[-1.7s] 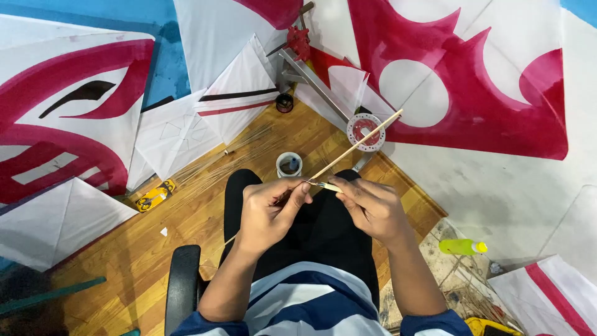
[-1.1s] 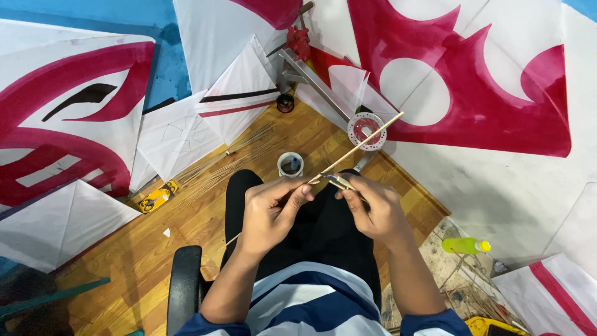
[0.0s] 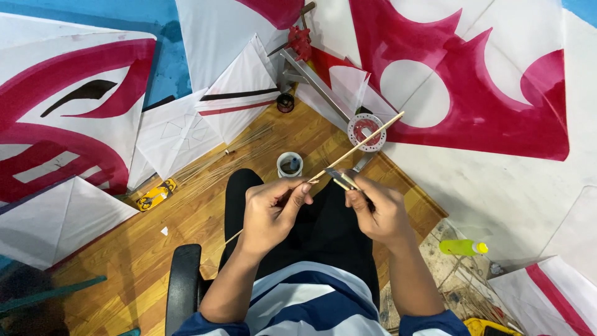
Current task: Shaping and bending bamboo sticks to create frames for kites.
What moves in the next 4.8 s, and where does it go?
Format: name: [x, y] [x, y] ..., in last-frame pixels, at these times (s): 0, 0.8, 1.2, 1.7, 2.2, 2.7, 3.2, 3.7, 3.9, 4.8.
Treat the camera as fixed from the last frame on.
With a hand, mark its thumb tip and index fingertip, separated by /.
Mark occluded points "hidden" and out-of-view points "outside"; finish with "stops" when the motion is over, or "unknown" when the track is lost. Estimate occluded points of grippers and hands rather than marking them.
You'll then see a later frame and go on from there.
cream-handled utility knife: [345, 182] [330, 187] [332, 189] [326, 188] [331, 189] [324, 188] [337, 184] [326, 188] stops
right hand: [351, 188]/[340, 180] [337, 191]/[329, 180] [334, 194]/[325, 182] [331, 192]/[321, 179] [332, 191]/[322, 188] [327, 193]/[319, 180] [340, 193]/[331, 183] [328, 194]/[323, 181] [328, 190]/[320, 177] [328, 195]/[321, 180]

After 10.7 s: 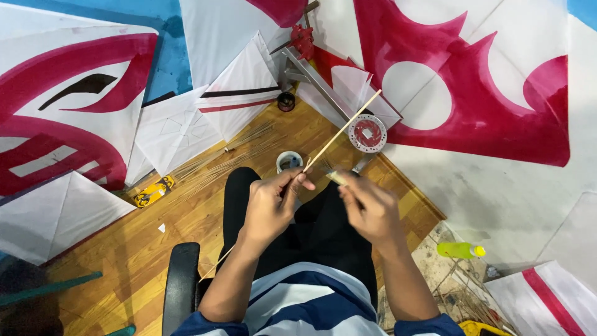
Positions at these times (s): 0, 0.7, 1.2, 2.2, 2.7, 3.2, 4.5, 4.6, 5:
long thin bamboo stick: [302, 173] [302, 176] [304, 176] [307, 175] [306, 176] [307, 178] [337, 182] [340, 180] [309, 163]
cream-handled utility knife: [338, 178] [332, 177] [334, 176] [327, 185] [327, 184] [328, 185] [393, 169] [399, 164] [395, 154]
left hand: [302, 174]/[311, 174] [304, 174]/[314, 173] [304, 175]/[314, 181] [304, 177]/[312, 182] [303, 176]/[313, 183] [302, 177]/[314, 188] [335, 182]/[342, 187] [342, 191]/[342, 175] [310, 165]/[313, 161]
right hand: [340, 187]/[336, 172] [338, 185]/[332, 170] [334, 184]/[330, 169] [333, 189]/[325, 177] [334, 190]/[327, 176] [334, 190]/[326, 176] [361, 172]/[357, 169] [371, 165]/[365, 166] [389, 166]/[379, 152]

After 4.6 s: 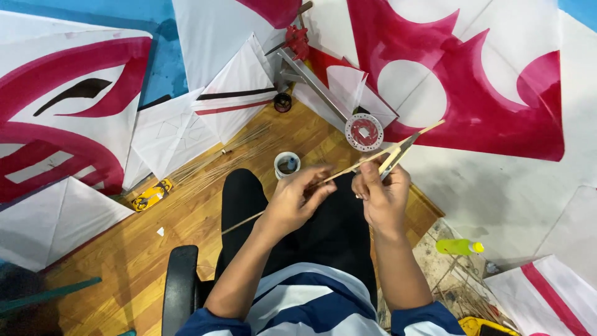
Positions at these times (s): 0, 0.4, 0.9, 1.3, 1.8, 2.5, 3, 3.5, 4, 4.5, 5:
long thin bamboo stick: [334, 176] [303, 161] [258, 169] [250, 171] [248, 172] [242, 175] [243, 177] [223, 190] [218, 198] [208, 208] [201, 213]
cream-handled utility knife: [393, 160] [388, 149] [396, 146] [362, 158] [373, 156] [363, 152] [393, 136] [371, 146] [331, 174] [350, 159] [329, 167]
left hand: [336, 187]/[336, 171] [305, 162]/[307, 158] [282, 159]/[283, 171] [274, 160]/[279, 159] [271, 162]/[278, 159] [265, 164]/[270, 162] [266, 168]/[275, 167] [312, 178]/[310, 156] [301, 164]/[307, 162] [293, 162]/[299, 158] [287, 161]/[294, 157]
right hand: [364, 161]/[359, 162] [383, 162]/[373, 148] [393, 155]/[384, 147] [358, 165]/[354, 164] [368, 163]/[362, 161] [363, 163]/[361, 149] [379, 148]/[376, 132] [352, 154]/[347, 151] [330, 180]/[331, 169] [350, 166]/[350, 153] [330, 176]/[330, 163]

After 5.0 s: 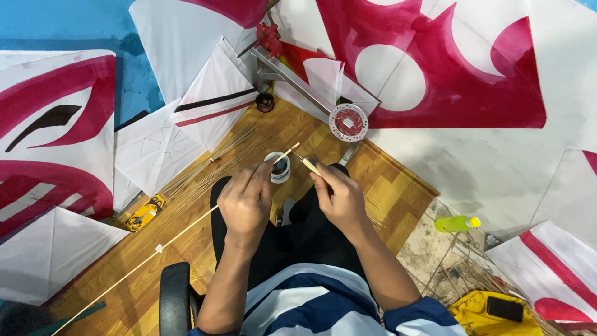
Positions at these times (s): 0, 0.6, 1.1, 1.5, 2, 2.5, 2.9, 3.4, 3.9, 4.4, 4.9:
long thin bamboo stick: [184, 231] [183, 233] [159, 212] [157, 89] [209, 99] [333, 67] [366, 72] [333, 65] [358, 77] [354, 78] [352, 80]
cream-handled utility knife: [311, 166] [306, 172] [325, 160] [347, 159] [307, 186] [310, 173] [337, 154] [308, 172] [339, 143] [304, 174] [357, 138]
left hand: [266, 167]/[272, 161] [263, 165]/[268, 162] [282, 173]/[289, 172] [265, 170]/[251, 167] [249, 146]/[252, 137] [273, 159]/[271, 157] [272, 173]/[262, 180] [267, 173]/[268, 166] [266, 177]/[273, 174] [266, 179]/[273, 176] [256, 183]/[266, 181]
right hand: [313, 174]/[311, 162] [306, 182]/[308, 170] [309, 165]/[314, 161] [329, 159]/[325, 163] [293, 190]/[294, 200] [307, 175]/[304, 161] [329, 159]/[326, 146] [305, 181]/[301, 166] [333, 147]/[332, 134] [306, 180]/[297, 169] [351, 144]/[347, 132]

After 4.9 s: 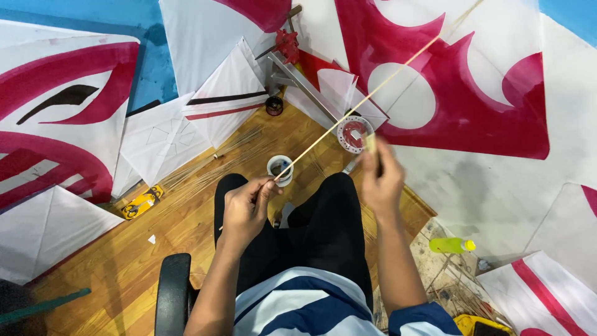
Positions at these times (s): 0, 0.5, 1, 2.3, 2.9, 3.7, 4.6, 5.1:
long thin bamboo stick: [375, 91] [366, 96] [397, 118] [362, 108] [362, 114] [354, 118] [394, 124] [397, 135]
cream-handled utility knife: [371, 147] [339, 161] [348, 158] [362, 154] [359, 153] [367, 144] [405, 152] [370, 159]
left hand: [270, 180]/[279, 179] [274, 183]/[283, 182] [286, 190]/[295, 195] [280, 180]/[286, 176] [277, 185]/[286, 179] [274, 188]/[281, 182] [279, 189]/[287, 188] [288, 170]/[283, 159]
right hand: [366, 153]/[362, 140] [333, 165]/[331, 155] [329, 167]/[326, 154] [362, 163]/[353, 160] [353, 156]/[345, 160] [365, 151]/[356, 151] [402, 152]/[392, 133] [338, 156]/[336, 152]

